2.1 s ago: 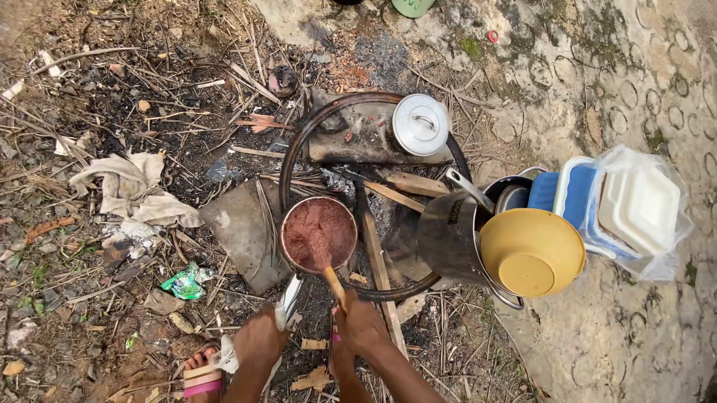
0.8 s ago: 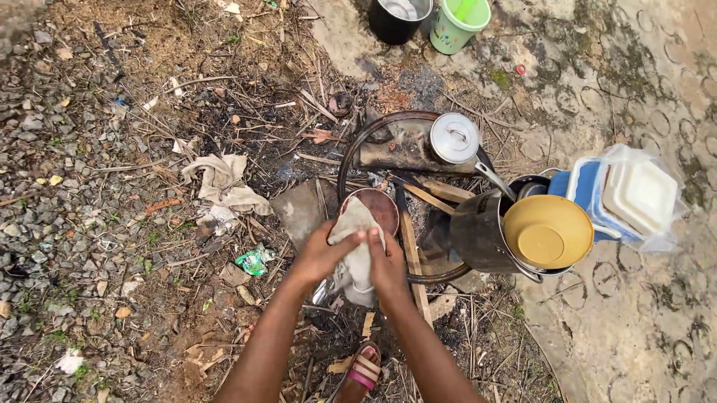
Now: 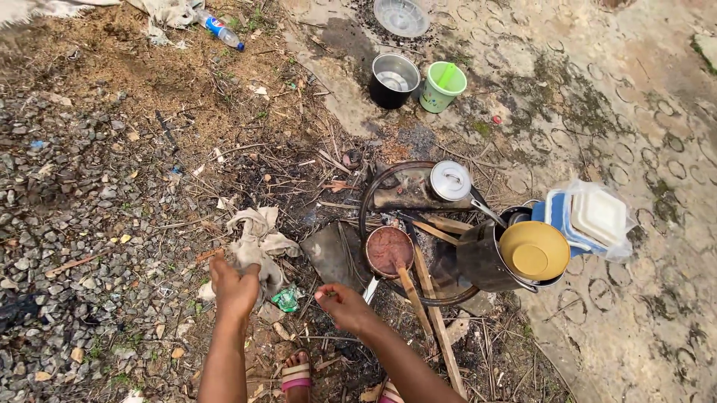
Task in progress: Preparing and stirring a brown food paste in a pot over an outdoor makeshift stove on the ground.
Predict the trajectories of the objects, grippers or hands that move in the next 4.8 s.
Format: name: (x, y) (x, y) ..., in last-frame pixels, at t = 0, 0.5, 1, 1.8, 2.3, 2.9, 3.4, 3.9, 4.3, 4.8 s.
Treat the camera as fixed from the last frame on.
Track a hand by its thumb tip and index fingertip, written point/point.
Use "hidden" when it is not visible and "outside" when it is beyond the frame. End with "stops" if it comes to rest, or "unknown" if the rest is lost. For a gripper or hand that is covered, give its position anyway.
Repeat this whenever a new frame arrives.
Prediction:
small off-white rag: (257, 264) (395, 275) stops
aluminium pot with blackened outside: (393, 81) (393, 81) (393, 81) (393, 81) (397, 145) (419, 140) (408, 155) (432, 230) (439, 251) (434, 264)
left hand: (253, 264)/(229, 256) (288, 161)/(288, 154) (351, 31)/(352, 31) (371, 52)/(370, 57) (381, 132)/(387, 126) (411, 117)/(413, 114) (413, 127)/(415, 125) (451, 199)/(455, 198) (472, 228)/(478, 233) (475, 241)/(478, 249)
right hand: (317, 296)/(319, 294) (333, 212)/(330, 214) (377, 98)/(371, 104) (409, 110)/(403, 118) (410, 163)/(414, 161) (430, 166)/(433, 168) (418, 180)/(424, 187) (427, 249)/(427, 260) (424, 263)/(421, 272) (416, 266)/(411, 272)

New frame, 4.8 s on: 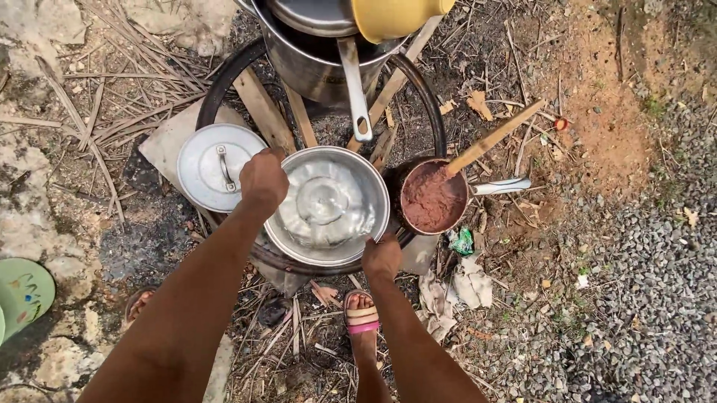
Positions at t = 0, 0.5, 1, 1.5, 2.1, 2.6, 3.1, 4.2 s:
aluminium pot with blackened outside: (326, 206) (320, 206) (320, 209) (320, 211) (271, 237) stops
left hand: (276, 172)/(283, 160) (271, 175)/(281, 162) (275, 177)/(282, 164) (284, 178)/(282, 165) (283, 228)/(272, 210) outside outside (667, 295)/(641, 286)
right hand: (370, 240)/(381, 240) (359, 248)/(366, 245) (353, 253)/(362, 248) (344, 260)/(350, 261) (331, 307)/(331, 316) (436, 398)/(420, 394) outside outside/(693, 195)

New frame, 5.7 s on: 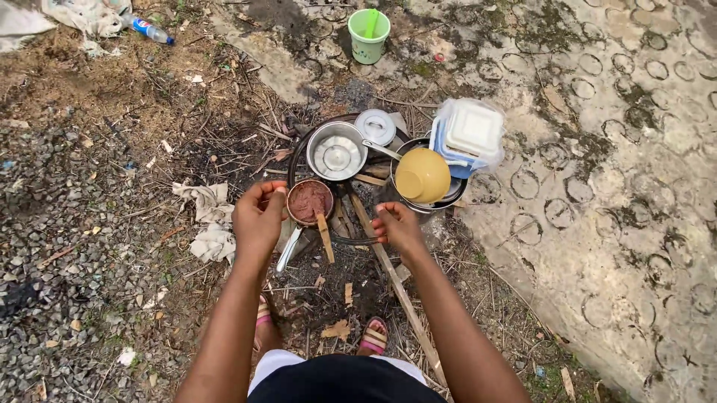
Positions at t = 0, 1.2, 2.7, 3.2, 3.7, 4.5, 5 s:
aluminium pot with blackened outside: (336, 151) (324, 157) (324, 168) (322, 158) stops
left hand: (282, 190)/(285, 185) (294, 163)/(293, 161) (295, 160)/(296, 145) (289, 152)/(285, 142) (217, 139)/(212, 116) (313, 281)/(331, 251) (325, 390)/(337, 372)
right hand: (379, 208)/(377, 211) (351, 180)/(355, 172) (329, 247)/(333, 234) (362, 251)/(369, 234) (238, 236)/(286, 174) (355, 302)/(366, 271) (378, 384)/(368, 355)

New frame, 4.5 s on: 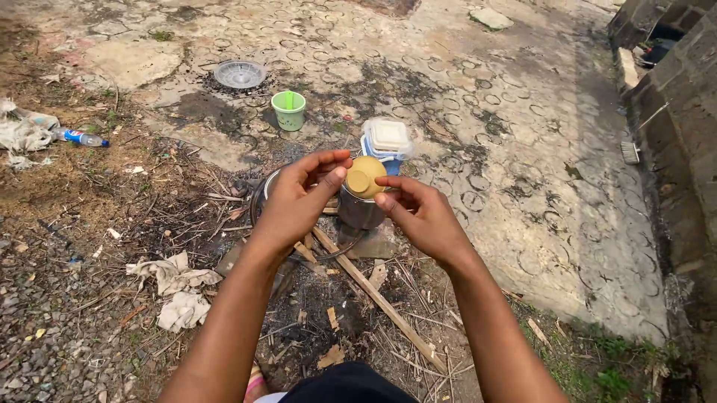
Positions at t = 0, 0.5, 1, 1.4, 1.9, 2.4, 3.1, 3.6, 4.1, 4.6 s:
small saucepan of brown paste: (272, 230) (272, 230) (272, 230) (272, 230) (272, 230) (272, 230) (272, 230) (277, 259) (278, 256) (346, 270)
wooden stirring stick: (306, 253) (306, 253) (306, 253) (306, 253) (306, 253) (306, 253) (306, 253) (295, 277) (301, 237) (390, 236)
left hand: (343, 172)/(349, 156) (384, 242)/(388, 232) (299, 398)/(304, 377) outside outside (194, 343)/(194, 327) (250, 261)/(246, 261) (277, 304)/(269, 310) (263, 315)/(256, 318) (311, 353)/(295, 347)
right hand: (378, 201)/(377, 185) (423, 242)/(405, 232) (317, 381)/(306, 371) outside outside (404, 326)/(389, 331) (285, 258)/(292, 260) (295, 285)/(302, 287) (301, 241)/(308, 235) (403, 229)/(393, 216)

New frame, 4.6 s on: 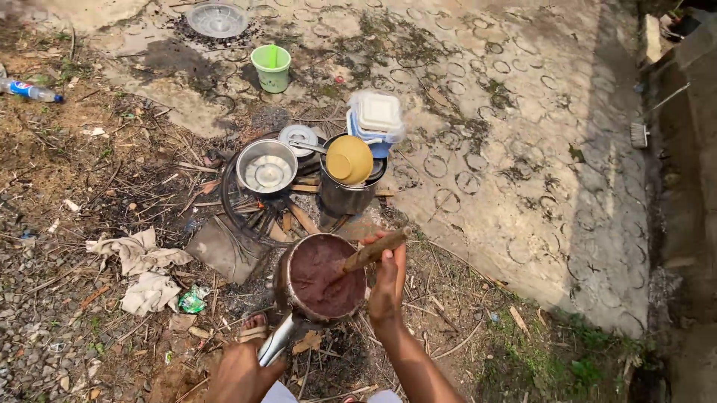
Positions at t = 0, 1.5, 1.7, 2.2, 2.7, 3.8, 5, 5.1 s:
small saucepan of brown paste: (323, 276) (395, 327) (389, 333) (392, 320) (370, 319) (351, 316) stops
wooden stirring stick: (371, 253) (472, 357) (488, 331) (488, 305) (453, 303) (421, 321) (439, 277) (434, 249)
left hand: (273, 367)/(258, 357) (329, 391)/(321, 380) (319, 402)/(314, 378) (320, 402)/(319, 384) (296, 396)/(299, 374) (284, 390)/(290, 371) outside/(280, 383) outside/(280, 387)
right hand: (386, 250)/(378, 231) (495, 369)/(457, 349) (529, 343)/(484, 323) (511, 310)/(474, 300) (466, 300)/(433, 294) (451, 325)/(408, 315) (478, 280)/(429, 276) (466, 249)/(422, 246)

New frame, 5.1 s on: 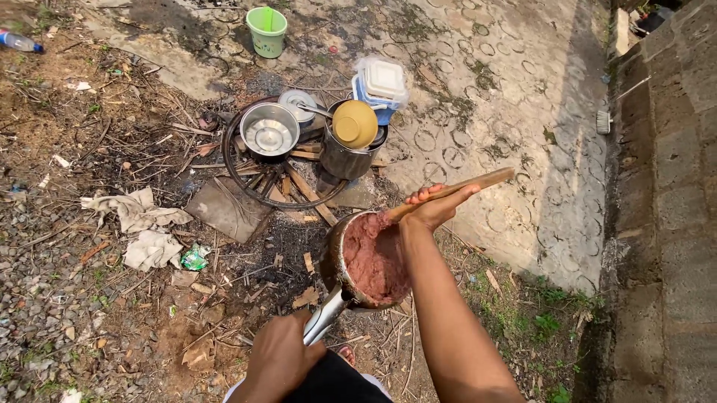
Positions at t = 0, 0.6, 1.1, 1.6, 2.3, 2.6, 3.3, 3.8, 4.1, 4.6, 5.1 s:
small saucepan of brown paste: (370, 260) (360, 240) (345, 231) (335, 228) (370, 182) (331, 193) (261, 218) (273, 204) (279, 209) (281, 206) (276, 203)
wooden stirring stick: (448, 196) (430, 223) (424, 209) (399, 227) (412, 135) (389, 151) (292, 226) (283, 218) (296, 195) (307, 214) (292, 226)
left hand: (312, 349)/(307, 326) (303, 317)/(302, 295) (308, 302)/(290, 288) (296, 313)/(281, 295) (349, 271)/(319, 230) (317, 286)/(286, 248) (246, 266)/(235, 247) (248, 251)/(241, 239) (256, 251)/(249, 247) stops
right hand: (481, 191)/(437, 193) (447, 219)/(414, 222) (479, 176)/(443, 195) (430, 194)/(411, 219) (429, 104)/(410, 131) (392, 130)/(375, 151) (315, 222)/(313, 224) (293, 226)/(296, 225) (303, 196)/(305, 195) (302, 216)/(309, 224) (283, 220)/(283, 227)

